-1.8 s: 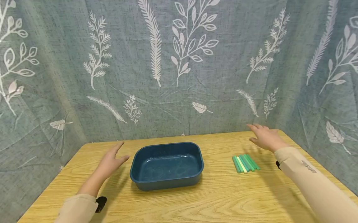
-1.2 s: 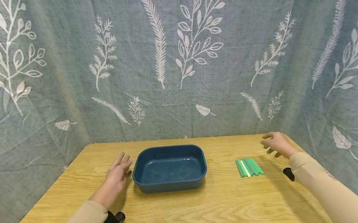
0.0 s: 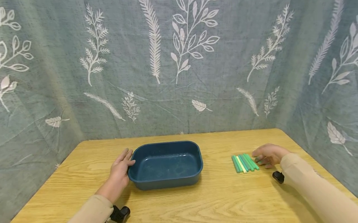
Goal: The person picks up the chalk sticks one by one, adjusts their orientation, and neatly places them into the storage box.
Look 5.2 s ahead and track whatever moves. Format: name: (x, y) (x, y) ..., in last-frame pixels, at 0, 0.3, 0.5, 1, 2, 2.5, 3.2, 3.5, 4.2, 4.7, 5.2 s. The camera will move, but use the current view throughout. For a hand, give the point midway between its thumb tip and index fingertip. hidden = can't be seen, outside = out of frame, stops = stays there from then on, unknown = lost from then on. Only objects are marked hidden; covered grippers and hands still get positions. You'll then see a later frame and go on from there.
green chalk stick: (252, 162) (252, 162) (252, 162) (253, 160) (256, 152) (250, 145) (245, 144) (240, 142) (224, 138) (218, 137) (208, 137)
right hand: (243, 154) (242, 155) (241, 156) (243, 157) (247, 149) (239, 142) (234, 141) (230, 139) (215, 135) (208, 135) (200, 135)

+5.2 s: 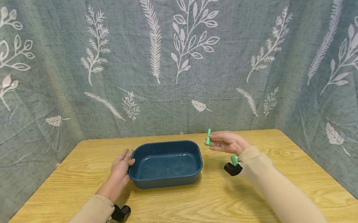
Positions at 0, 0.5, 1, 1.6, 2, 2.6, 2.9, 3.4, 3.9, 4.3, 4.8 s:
green chalk stick: (208, 137) (197, 136) (184, 135) (169, 137) (158, 145) (150, 158) (147, 164) (140, 171) stops
right hand: (200, 135) (189, 133) (178, 132) (162, 134) (151, 143) (144, 158) (141, 162) (137, 164) (144, 152) (158, 143) (176, 141)

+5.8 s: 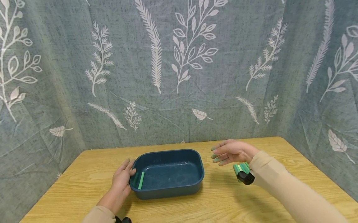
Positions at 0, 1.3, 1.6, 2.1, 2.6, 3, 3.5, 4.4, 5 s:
green chalk stick: (251, 169) (251, 169) (251, 169) (251, 169) (251, 169) (251, 169) (255, 167) (254, 160) (244, 155)
right hand: (205, 149) (239, 151) (244, 153) (248, 158) (243, 162) (243, 163) (244, 163) (244, 156) (233, 153)

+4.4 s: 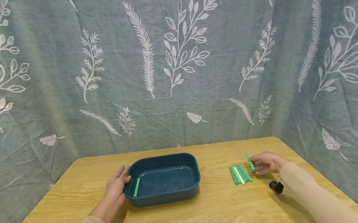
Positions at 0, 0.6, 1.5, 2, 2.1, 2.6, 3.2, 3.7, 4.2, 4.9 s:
green chalk stick: (250, 162) (240, 157) (214, 152) (203, 152) (201, 151) (188, 150) (168, 157) (155, 165) (149, 176) (145, 183)
right hand: (240, 158) (228, 155) (205, 151) (194, 150) (192, 149) (181, 148) (161, 154) (148, 163) (143, 174) (138, 180)

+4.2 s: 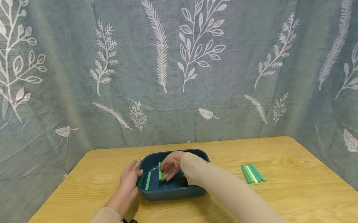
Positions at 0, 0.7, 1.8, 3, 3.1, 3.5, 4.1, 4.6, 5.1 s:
green chalk stick: (160, 171) (155, 178) (151, 181) stops
right hand: (153, 168) (149, 174) (169, 158) (211, 155) (213, 155) (225, 154) (243, 156) (250, 160) (249, 163)

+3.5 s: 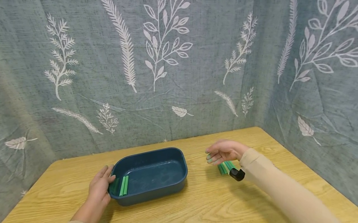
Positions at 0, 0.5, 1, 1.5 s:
right hand: (199, 150) (216, 151) (222, 154) (222, 157)

